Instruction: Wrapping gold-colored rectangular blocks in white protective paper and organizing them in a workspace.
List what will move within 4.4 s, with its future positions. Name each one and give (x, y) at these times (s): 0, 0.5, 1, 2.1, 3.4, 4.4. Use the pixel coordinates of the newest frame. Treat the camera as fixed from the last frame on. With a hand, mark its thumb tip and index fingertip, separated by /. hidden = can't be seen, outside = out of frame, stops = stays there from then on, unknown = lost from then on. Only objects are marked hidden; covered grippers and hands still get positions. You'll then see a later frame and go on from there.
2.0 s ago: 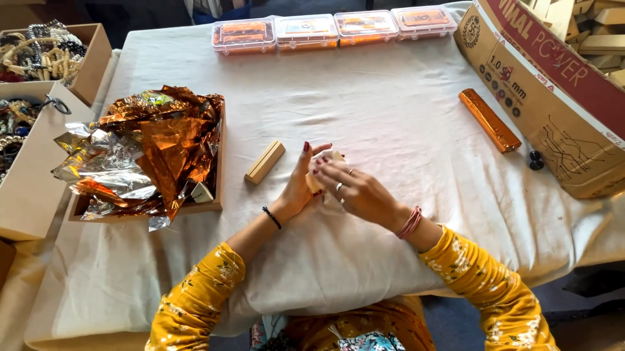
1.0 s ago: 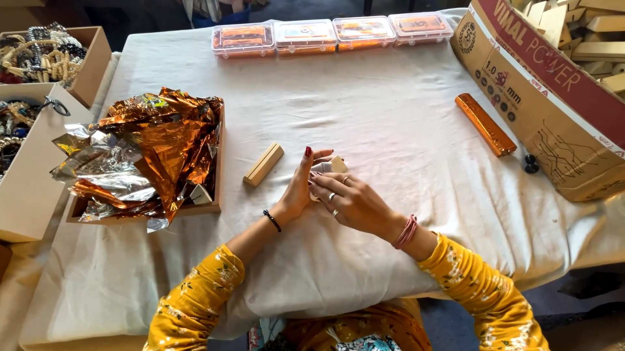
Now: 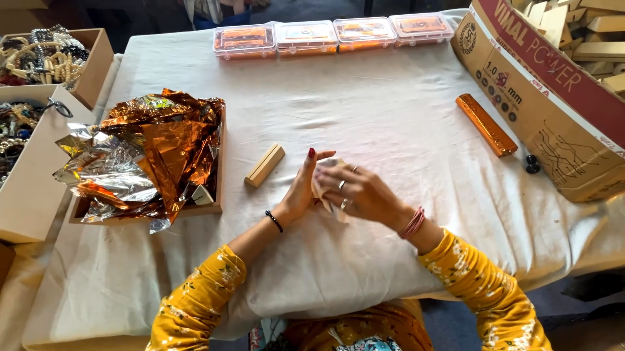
white wrapping paper: (328, 185) (330, 175) (338, 175) (325, 180) (332, 183) (321, 183)
right hand: (326, 196)/(318, 180) (331, 192)/(325, 176) (335, 188)/(328, 169) (329, 197)/(318, 181) (329, 193)/(323, 175) (325, 201)/(316, 186)

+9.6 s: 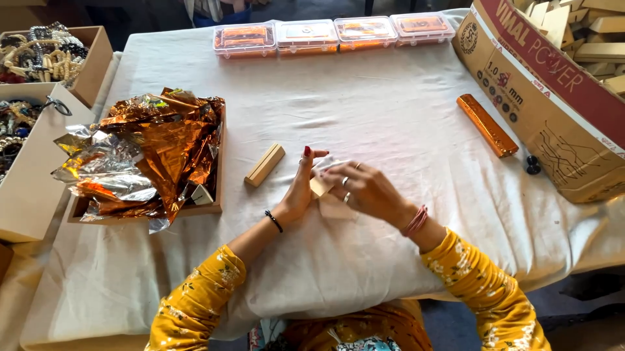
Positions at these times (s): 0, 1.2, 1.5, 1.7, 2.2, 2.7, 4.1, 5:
white wrapping paper: (332, 175) (331, 174) (341, 179) (332, 173) (327, 174) (330, 183) (344, 161) (334, 183)
left hand: (305, 152)/(327, 155) (307, 154)/(328, 156) (304, 151)/(326, 156) (304, 151)/(327, 155) (304, 150)/(329, 154) (315, 161)/(325, 155) (344, 194)/(333, 158) (315, 161)/(309, 148)
right hand: (330, 191)/(323, 178) (328, 197)/(321, 182) (340, 181)/(333, 165) (330, 193)/(322, 178) (320, 207)/(313, 185) (331, 206)/(323, 183) (343, 176)/(335, 156) (331, 189)/(325, 165)

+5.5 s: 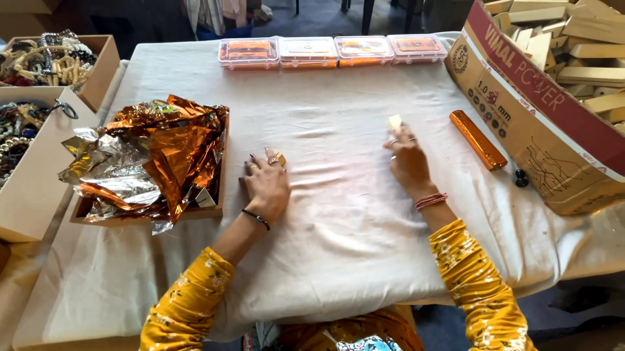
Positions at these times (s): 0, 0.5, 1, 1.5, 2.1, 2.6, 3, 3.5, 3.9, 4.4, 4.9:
gold rectangular block: (268, 169) (317, 184) (326, 174) (318, 178) (319, 181) (319, 182) stops
white wrapping paper: (398, 152) (362, 162) (350, 172) (321, 190) (331, 180) (322, 186) (329, 182) (327, 183) (327, 180) (316, 188) (317, 191)
left hand: (281, 173)/(269, 144) (315, 187)/(325, 160) (320, 194)/(324, 157) (296, 163)/(327, 162) (279, 156)/(325, 160) (280, 155)/(327, 159) (281, 154)/(331, 161) (282, 154)/(332, 159) (282, 153)/(331, 158) (283, 154)/(333, 160) (284, 156)/(332, 164)
right hand: (402, 151)/(388, 145) (368, 169)/(358, 142) (361, 180)/(346, 151) (328, 213)/(307, 178) (327, 205)/(322, 160) (316, 218)/(319, 166) (317, 214)/(325, 161) (313, 227)/(318, 172) (316, 224)/(319, 167) (309, 245)/(307, 183) (309, 244)/(306, 184)

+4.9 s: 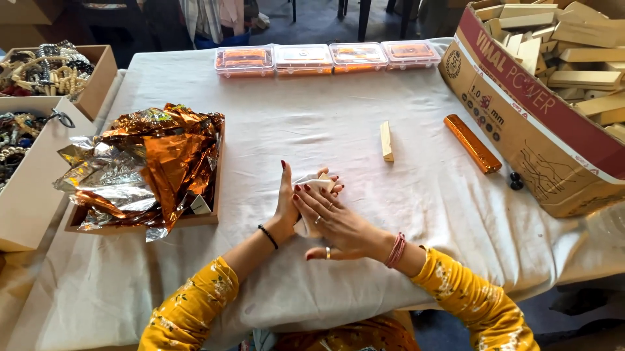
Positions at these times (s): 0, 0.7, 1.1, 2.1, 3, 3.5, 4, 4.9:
gold rectangular block: (316, 193) (316, 195) (324, 186) (328, 176) stops
white wrapping paper: (312, 197) (329, 186) (330, 174) (341, 170) (337, 175) (344, 168) (349, 166) (357, 164)
left hand: (279, 163)/(328, 169) (279, 162)/(328, 166) (289, 163)/(331, 168) (323, 192)/(320, 166) (331, 207)/(301, 153) (329, 201)/(304, 154) (326, 198)/(309, 156) (323, 189)/(321, 165)
right hand: (306, 251)/(301, 190) (316, 220)/(320, 169) (324, 205)/(316, 168) (330, 196)/(330, 160) (322, 212)/(327, 165) (327, 204)/(330, 160) (332, 198)/(336, 157) (334, 194)/(340, 152)

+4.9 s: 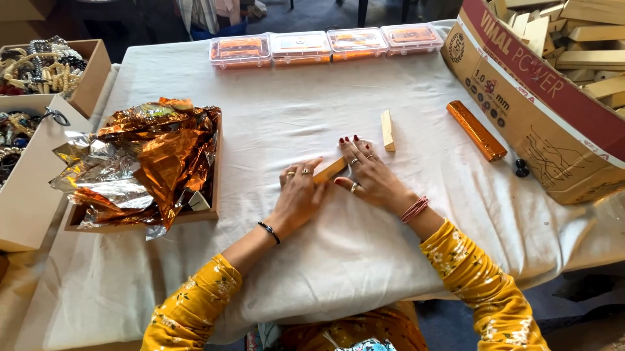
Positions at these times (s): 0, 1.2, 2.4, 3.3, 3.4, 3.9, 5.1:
gold rectangular block: (330, 170) (318, 175) (321, 173) (322, 170) (322, 171) (325, 175) (329, 172)
white wrapping paper: (355, 157) (330, 157) (329, 164) (330, 159) (330, 159) (340, 156) (345, 154)
left hand: (322, 183)/(319, 158) (320, 185)/(308, 144) (323, 191)/(314, 149) (321, 184)/(315, 149) (323, 184)/(313, 148) (329, 188)/(318, 153) (329, 189)/(324, 157)
right hand: (332, 187)/(338, 144) (342, 184)/(318, 163) (337, 195)/(314, 175) (335, 190)/(316, 168) (336, 191)/(316, 169) (338, 182)/(329, 159) (343, 177)/(337, 162)

